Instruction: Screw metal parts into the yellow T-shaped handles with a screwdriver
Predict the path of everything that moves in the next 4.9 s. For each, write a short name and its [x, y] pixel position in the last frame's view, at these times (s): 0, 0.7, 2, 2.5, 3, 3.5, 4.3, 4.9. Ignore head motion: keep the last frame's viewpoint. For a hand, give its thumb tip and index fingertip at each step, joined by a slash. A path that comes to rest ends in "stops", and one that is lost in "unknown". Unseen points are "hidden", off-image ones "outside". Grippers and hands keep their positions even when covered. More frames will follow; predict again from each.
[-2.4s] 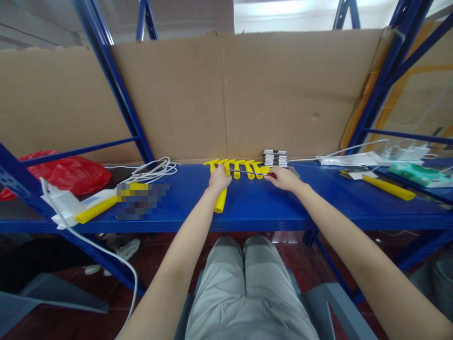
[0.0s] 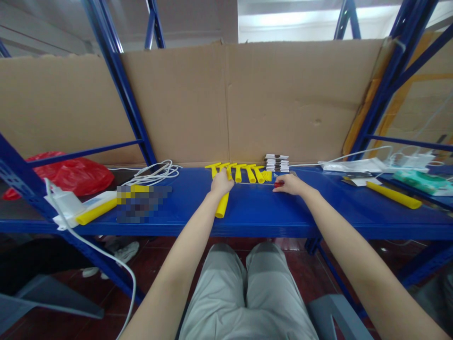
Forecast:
yellow T-shaped scraper handle: [224, 195] [225, 196] [226, 199] [227, 198] [222, 197] [223, 198] [252, 186] [272, 176]
left hand: [230, 181]/[228, 176] [230, 180]/[229, 176] [233, 180]/[232, 175] [233, 182]/[233, 175] [230, 180]/[231, 174] [232, 181]/[232, 174] [262, 172]/[264, 171] [277, 165]/[281, 167]
right hand: [273, 189]/[277, 188] [269, 192]/[269, 187] [236, 175]/[233, 177] [237, 176]/[235, 178] [246, 171]/[245, 173] [289, 175]/[288, 177] [292, 172]/[291, 171] [294, 172]/[290, 172]

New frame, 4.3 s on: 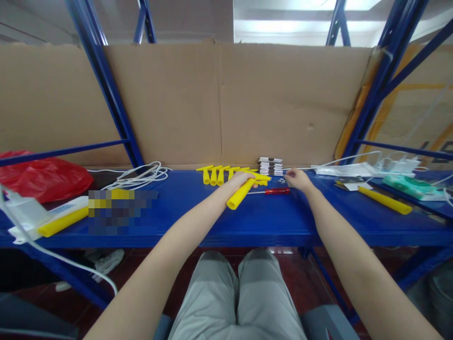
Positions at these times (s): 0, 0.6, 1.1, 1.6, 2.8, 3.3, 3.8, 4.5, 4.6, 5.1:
yellow T-shaped scraper handle: [244, 190] [265, 179] [217, 165] [213, 183] [224, 187] stops
left hand: [255, 176]/[258, 175] [270, 169]/[275, 170] [226, 154]/[225, 142] [230, 173]/[237, 165] [240, 183]/[247, 178] stops
right hand: [285, 175]/[284, 174] [288, 176]/[284, 175] [271, 183]/[267, 188] [269, 181]/[268, 184] [269, 171]/[270, 175] [288, 176]/[292, 179] unknown

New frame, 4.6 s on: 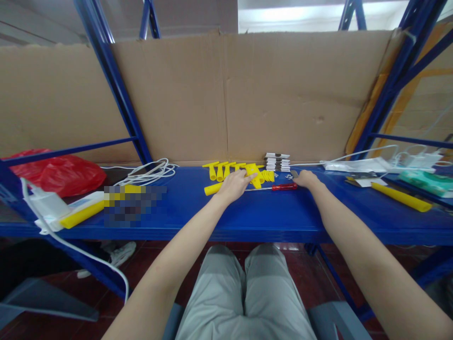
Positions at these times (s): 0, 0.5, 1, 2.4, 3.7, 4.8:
small yellow clamp plate: hidden hidden hidden [259, 182] [274, 174] hidden
left hand: [247, 179]/[255, 175] [248, 180]/[255, 176] [248, 182]/[251, 181] [251, 186]/[252, 186] stops
right hand: [293, 180]/[298, 176] [294, 178]/[300, 176] [269, 171]/[262, 162] [265, 180]/[255, 180] [280, 178]/[277, 175] unknown

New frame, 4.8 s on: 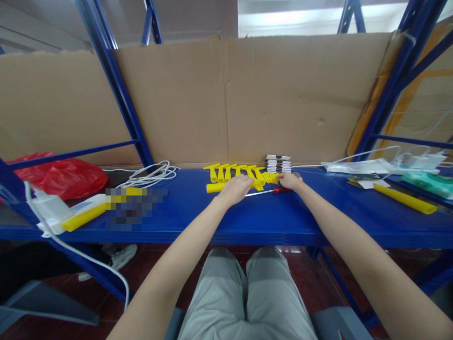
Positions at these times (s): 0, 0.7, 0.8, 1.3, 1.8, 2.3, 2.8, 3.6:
yellow T-shaped scraper handle: [234, 186] [231, 184] [232, 183] [256, 172] [256, 167] [205, 173] stops
left hand: [249, 185]/[250, 187] [246, 183]/[248, 183] [246, 183]/[248, 182] [245, 182]/[244, 173] [245, 177]/[245, 167] [208, 173]/[205, 176] [205, 181]/[206, 177] [209, 183]/[209, 178]

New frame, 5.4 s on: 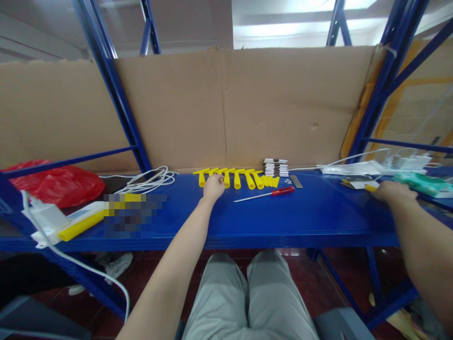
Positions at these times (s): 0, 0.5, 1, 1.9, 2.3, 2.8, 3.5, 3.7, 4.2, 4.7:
yellow T-shaped scraper handle: [384, 194] [361, 189] [339, 183] [256, 181] [257, 180] [257, 180] [257, 191] [258, 187] [255, 180] [230, 172]
black and white card sleeve: [360, 184] [342, 181] [328, 175] [247, 170] [250, 169] [247, 168] [249, 175] [248, 175] [248, 168] [262, 170]
left hand: [220, 181]/[225, 178] [219, 182]/[224, 178] [220, 182]/[225, 179] [237, 187]/[233, 165] [242, 191]/[240, 166] [244, 190]/[249, 172] [245, 184]/[247, 173] [243, 181]/[245, 171] [235, 171]/[234, 163] [226, 165]/[221, 161]
right hand: [367, 191]/[379, 185] [347, 187]/[355, 184] [331, 181]/[337, 183] [256, 185]/[253, 177] [257, 185]/[254, 176] [255, 185]/[254, 172] [248, 186]/[248, 170] [252, 180]/[251, 170] [258, 174]/[258, 174] [273, 168]/[277, 161]

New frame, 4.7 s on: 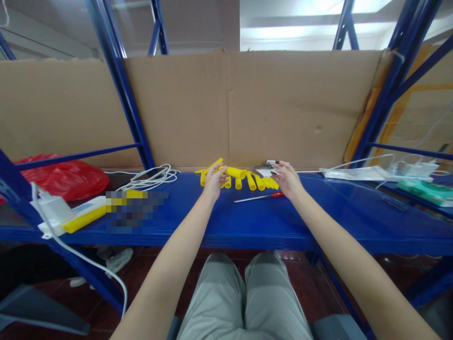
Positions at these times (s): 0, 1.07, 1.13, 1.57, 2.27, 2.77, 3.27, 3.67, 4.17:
red-handled screwdriver: [265, 197] [265, 197] [265, 197] [265, 197] [265, 197] [264, 197] [264, 179] [263, 183] [262, 184]
yellow T-shaped scraper handle: [232, 172] [233, 177] [235, 178] [237, 180] [225, 190] [223, 196] stops
black and white card sleeve: [264, 171] [279, 155] [278, 151] [275, 161] [282, 162] stops
left hand: [228, 165]/[223, 161] [234, 169]/[228, 168] [235, 169]/[228, 168] [236, 173]/[231, 169] [230, 178]/[227, 174] [229, 181]/[226, 178] [234, 183]/[231, 180] stops
right hand: [275, 169]/[279, 163] [289, 152]/[292, 151] [289, 150]/[292, 150] [280, 160]/[282, 155] [271, 189]/[272, 187] [271, 195]/[271, 195] [273, 185]/[275, 183] [272, 187]/[274, 185] [271, 188]/[274, 186]

